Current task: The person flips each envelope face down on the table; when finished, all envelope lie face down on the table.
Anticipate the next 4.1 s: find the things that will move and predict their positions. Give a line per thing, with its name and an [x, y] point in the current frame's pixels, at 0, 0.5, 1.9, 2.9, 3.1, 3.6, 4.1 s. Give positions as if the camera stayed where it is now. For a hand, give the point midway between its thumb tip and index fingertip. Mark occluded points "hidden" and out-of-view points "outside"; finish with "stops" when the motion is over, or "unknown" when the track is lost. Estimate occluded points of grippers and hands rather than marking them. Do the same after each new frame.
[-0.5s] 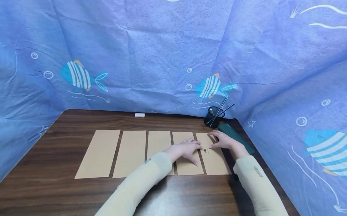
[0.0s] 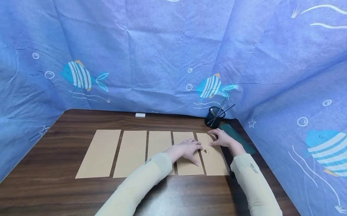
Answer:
left hand: [202, 158] [202, 158] [201, 158] [201, 141] [200, 141] [199, 141] [197, 137]

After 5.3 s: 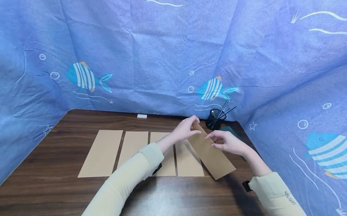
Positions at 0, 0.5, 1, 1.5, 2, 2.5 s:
brown paper envelope: [209, 151] [211, 153] [215, 151] [217, 152] [215, 154] [214, 154]
left hand: [200, 128] [202, 130] [201, 150] [202, 161] [202, 164] [202, 166]
right hand: [209, 143] [213, 144] [219, 144] [221, 147] [218, 150] [217, 153]

